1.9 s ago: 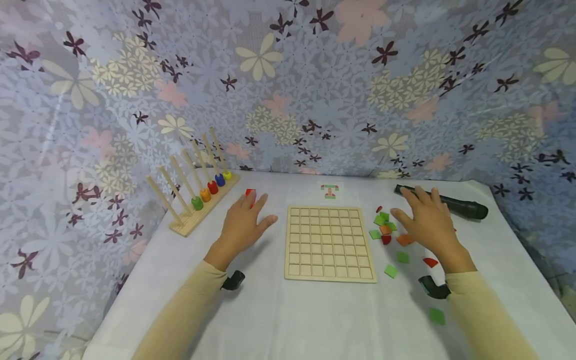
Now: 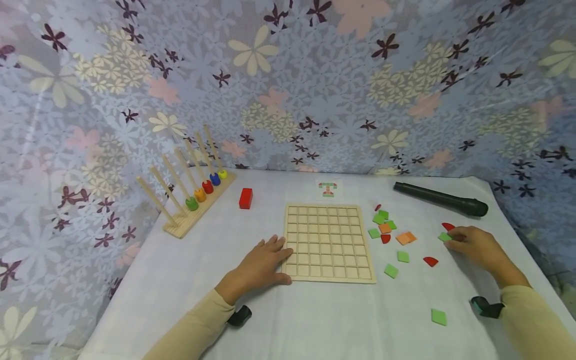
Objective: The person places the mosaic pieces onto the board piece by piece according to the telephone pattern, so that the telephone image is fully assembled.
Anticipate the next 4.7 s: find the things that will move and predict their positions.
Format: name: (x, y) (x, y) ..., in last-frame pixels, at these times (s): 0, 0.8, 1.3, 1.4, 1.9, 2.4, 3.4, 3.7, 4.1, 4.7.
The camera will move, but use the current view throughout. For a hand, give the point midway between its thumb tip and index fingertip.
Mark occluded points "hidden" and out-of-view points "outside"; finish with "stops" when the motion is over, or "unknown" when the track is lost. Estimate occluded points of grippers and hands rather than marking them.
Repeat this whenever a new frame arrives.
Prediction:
light green square tile: (445, 237) (358, 227) (345, 229) stops
red quarter-circle tile: (447, 226) (447, 226) (447, 226) (447, 226) (447, 226) (449, 225) (451, 222) (436, 209) (384, 201) (345, 211)
right hand: (452, 240) (366, 227) (352, 228) (352, 228) (352, 227) (430, 217) (454, 223) (431, 206) (386, 199) (347, 214)

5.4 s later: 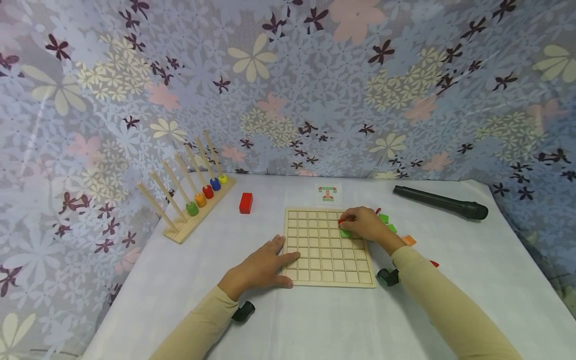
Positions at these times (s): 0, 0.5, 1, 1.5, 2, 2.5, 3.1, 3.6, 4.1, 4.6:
green square tile: (383, 218) (383, 218) (383, 218) (383, 218) (382, 217) (382, 217) (382, 213) (374, 212) (345, 215) (335, 221)
right hand: (346, 221) (350, 222) (353, 223) (402, 201) (384, 218) (380, 221) (383, 214) (380, 211) (352, 215) (342, 220)

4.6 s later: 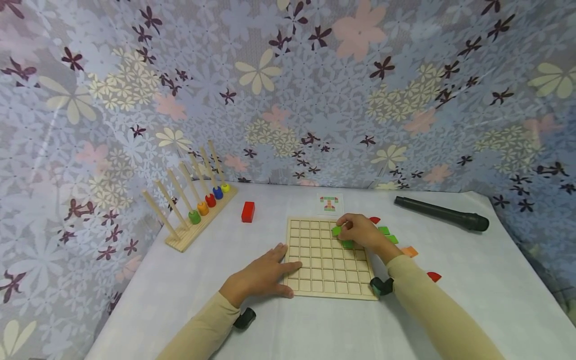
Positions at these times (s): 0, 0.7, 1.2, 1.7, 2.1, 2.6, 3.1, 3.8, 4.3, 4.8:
green square tile: (393, 239) (393, 239) (393, 239) (393, 239) (392, 238) (394, 237) (400, 219) (348, 220) (325, 232) (326, 233)
right hand: (344, 230) (343, 232) (370, 216) (396, 225) (397, 238) (399, 236) (407, 217) (355, 220) (334, 230) (336, 228)

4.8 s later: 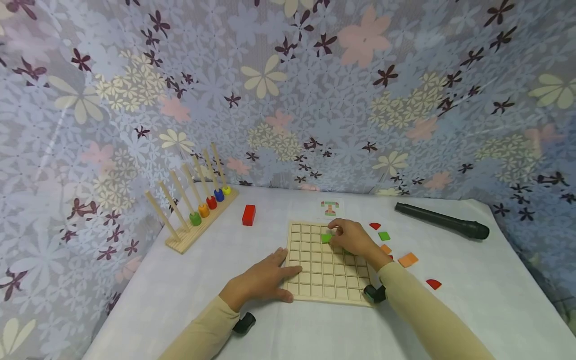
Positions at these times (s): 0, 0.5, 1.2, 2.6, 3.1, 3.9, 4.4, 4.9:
green square tile: (384, 236) (384, 236) (384, 236) (382, 231) (341, 224) (316, 237) stops
right hand: (336, 233) (384, 224) (389, 235) (387, 231) (347, 224) (323, 237) (342, 225) (385, 220)

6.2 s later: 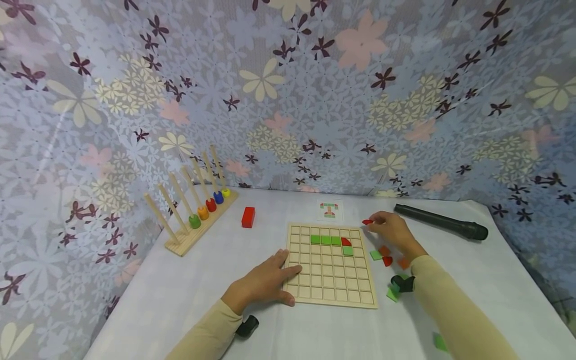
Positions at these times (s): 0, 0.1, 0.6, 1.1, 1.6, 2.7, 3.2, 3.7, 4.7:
red quarter-circle tile: (367, 222) (361, 220) (321, 220) (305, 237) stops
right hand: (373, 222) (367, 220) (327, 221) (312, 238) (313, 240) (428, 244) (421, 255) (426, 267) (409, 276)

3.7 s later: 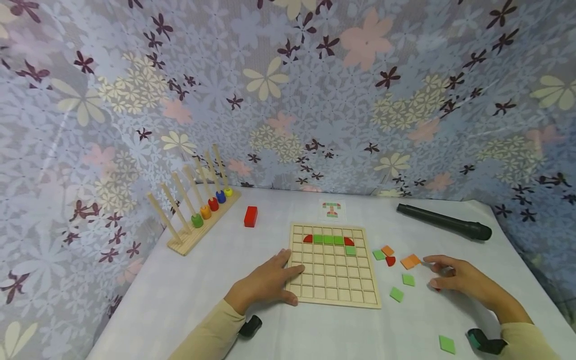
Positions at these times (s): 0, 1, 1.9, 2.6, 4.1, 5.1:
light green square tile: (409, 280) (408, 279) (369, 237) (314, 241) (307, 247) (307, 247)
right hand: (429, 267) (412, 276) (375, 236) (322, 241) (411, 243) (418, 258)

